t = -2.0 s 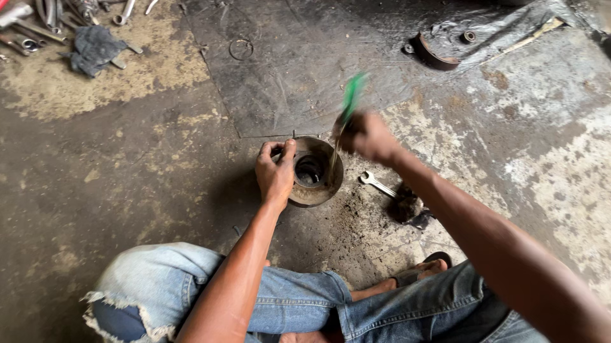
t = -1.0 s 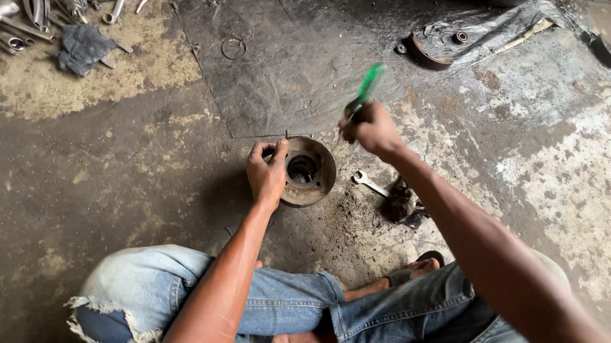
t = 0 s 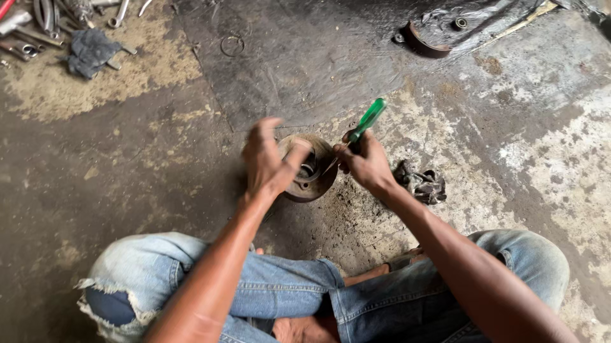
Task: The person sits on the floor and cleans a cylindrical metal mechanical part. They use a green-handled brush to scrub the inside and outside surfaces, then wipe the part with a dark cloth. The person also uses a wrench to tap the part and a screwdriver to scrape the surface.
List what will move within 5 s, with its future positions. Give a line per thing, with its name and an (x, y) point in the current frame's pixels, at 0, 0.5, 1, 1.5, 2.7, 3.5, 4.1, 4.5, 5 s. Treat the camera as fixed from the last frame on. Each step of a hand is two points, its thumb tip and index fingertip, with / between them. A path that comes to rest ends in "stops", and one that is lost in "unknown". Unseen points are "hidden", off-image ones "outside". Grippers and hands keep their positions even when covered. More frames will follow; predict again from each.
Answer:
green-handled screwdriver: (355, 135) (369, 136) (372, 130) (355, 140) (359, 121) (341, 142) (359, 124) (357, 122) (346, 138)
left hand: (301, 146)/(275, 122) (306, 212)/(310, 123) (318, 205)/(305, 121) (320, 202)/(305, 121) (320, 207)/(307, 126) (318, 211)/(312, 124) (315, 205)/(308, 120) stops
right hand: (340, 148)/(346, 139) (349, 147)/(355, 143) (352, 133)/(358, 135) (334, 161)/(342, 150) (340, 137)/(349, 129) (324, 160)/(333, 144) (341, 146)/(350, 131) (341, 144)/(347, 127) (332, 160)/(335, 143)

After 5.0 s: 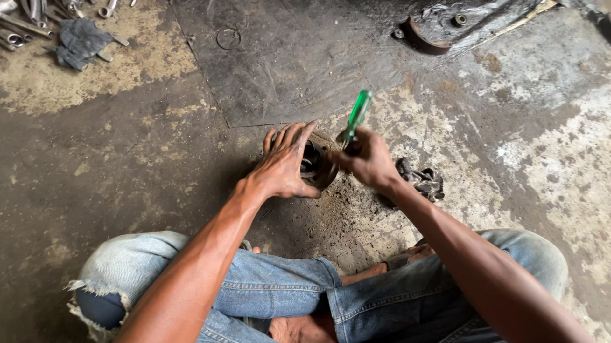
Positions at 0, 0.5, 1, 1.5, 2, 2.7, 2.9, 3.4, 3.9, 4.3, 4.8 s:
green-handled screwdriver: (348, 133) (377, 126) (378, 129) (360, 132) (369, 125) (370, 131) (370, 130) (371, 111) (361, 105) (357, 111) (337, 128)
left hand: (314, 201)/(308, 119) (296, 202)/(320, 122) (326, 204)/(315, 118) (332, 196)/(306, 114) (328, 198)/(308, 118) (323, 201)/(311, 121) (318, 202)/(310, 121) (314, 207)/(311, 125) stops
right hand: (334, 156)/(337, 139) (354, 138)/(363, 129) (354, 142)/(367, 136) (339, 155)/(350, 144) (344, 143)/(351, 131) (345, 150)/(357, 136) (349, 150)/(358, 139) (350, 128)/(357, 117) (341, 126)/(350, 114) (337, 129)/(346, 118) (329, 156)/(333, 145)

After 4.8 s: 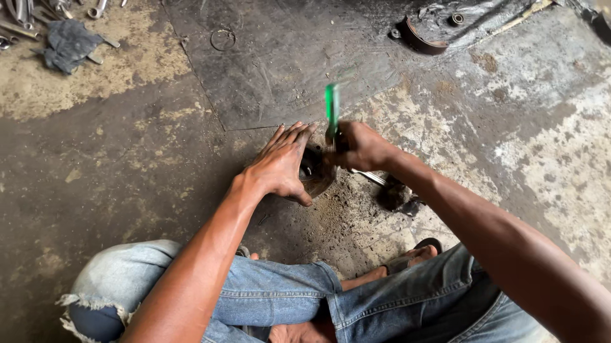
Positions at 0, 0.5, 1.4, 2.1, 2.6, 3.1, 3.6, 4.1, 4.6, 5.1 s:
green-handled screwdriver: (332, 129) (350, 104) (311, 99) (325, 93) (321, 88) (320, 89) (334, 91) (362, 122) (363, 125) (384, 116)
left hand: (307, 209)/(304, 124) (311, 210)/(298, 119) (333, 198)/(299, 124) (330, 196)/(296, 123) (331, 198)/(299, 129) (331, 196)/(298, 129) (331, 198)/(300, 131) (334, 189)/(296, 112) (334, 189)/(290, 119) (334, 187)/(290, 121)
right hand: (324, 157)/(328, 146) (331, 129)/(339, 114) (317, 129)/(319, 117) (323, 126)/(325, 116) (322, 115)/(323, 110) (323, 117)/(321, 111) (330, 123)/(332, 113) (344, 134)/(348, 128) (343, 138)/(350, 134) (356, 119)/(368, 119)

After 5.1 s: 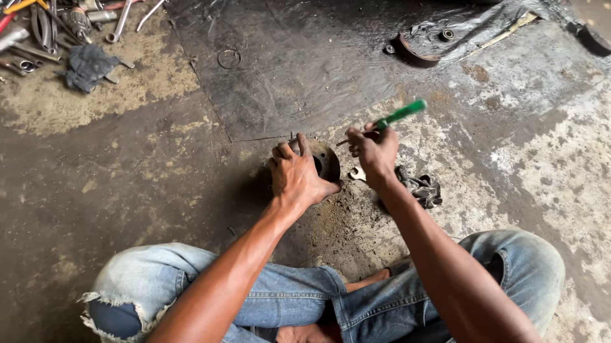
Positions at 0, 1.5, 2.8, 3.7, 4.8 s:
green-handled screwdriver: (380, 124) (354, 123) (357, 134) (344, 199) (344, 199)
dark greasy cloth: (418, 189) (418, 189) (418, 189) (407, 197) (280, 183)
left hand: (336, 192)/(293, 132) (351, 189)/(294, 129) (304, 217)/(291, 131) (303, 222)/(286, 134) (261, 184)/(267, 148)
right hand: (355, 128)/(365, 127) (333, 147)/(338, 146) (345, 144)/(341, 145) (390, 185)/(401, 177) (300, 195)/(280, 181)

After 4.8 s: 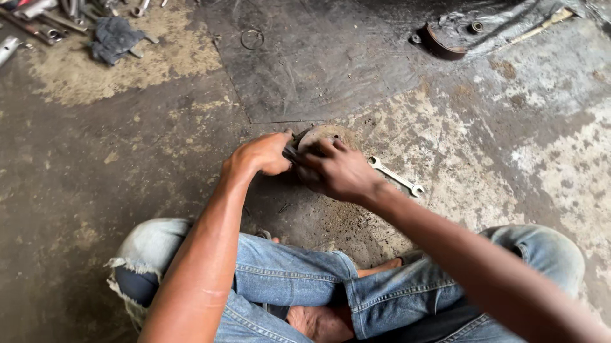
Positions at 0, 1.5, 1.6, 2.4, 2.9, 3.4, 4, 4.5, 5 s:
round metal cylinder part: (323, 149) (332, 163) (330, 163) (330, 159) (332, 158) (333, 159) (332, 149) (333, 162) (335, 159)
dark greasy cloth: (307, 160) (340, 118) (325, 136) (382, 119) (343, 113) (347, 129) (323, 151) (352, 173) (357, 144)
left hand: (282, 165)/(289, 130) (314, 172)/(303, 140) (313, 171)/(301, 141) (313, 170)/(303, 132) (313, 190)/(295, 124) (299, 157)/(287, 126) (289, 152)/(298, 116) (305, 148)/(302, 121) (332, 187)/(312, 136)
right hand: (320, 178)/(301, 162) (347, 121)/(326, 110) (351, 149)/(337, 130) (378, 126)/(388, 134) (348, 131)/(338, 127) (351, 144)/(346, 125) (307, 174)/(301, 152) (362, 183)/(333, 179) (362, 162)/(355, 152)

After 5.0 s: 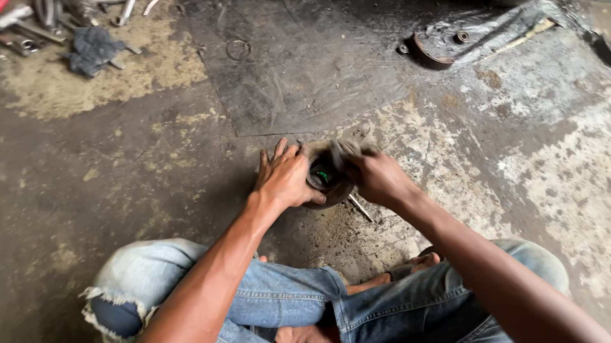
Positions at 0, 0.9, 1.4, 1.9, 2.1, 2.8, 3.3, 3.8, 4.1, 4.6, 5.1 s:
dark greasy cloth: (347, 158) (362, 153) (332, 132) (328, 138) (340, 124) (346, 129) (339, 141) (327, 144) (330, 140) (383, 127) (461, 187)
right hand: (351, 176)/(344, 166) (354, 162)/(358, 155) (322, 125)/(323, 126) (315, 142)/(324, 135) (331, 126)/(334, 128) (333, 144)/(336, 137) (332, 140)/(341, 137) (315, 154)/(320, 141) (313, 146)/(329, 136) (375, 131)/(374, 124) (390, 188)/(391, 178)

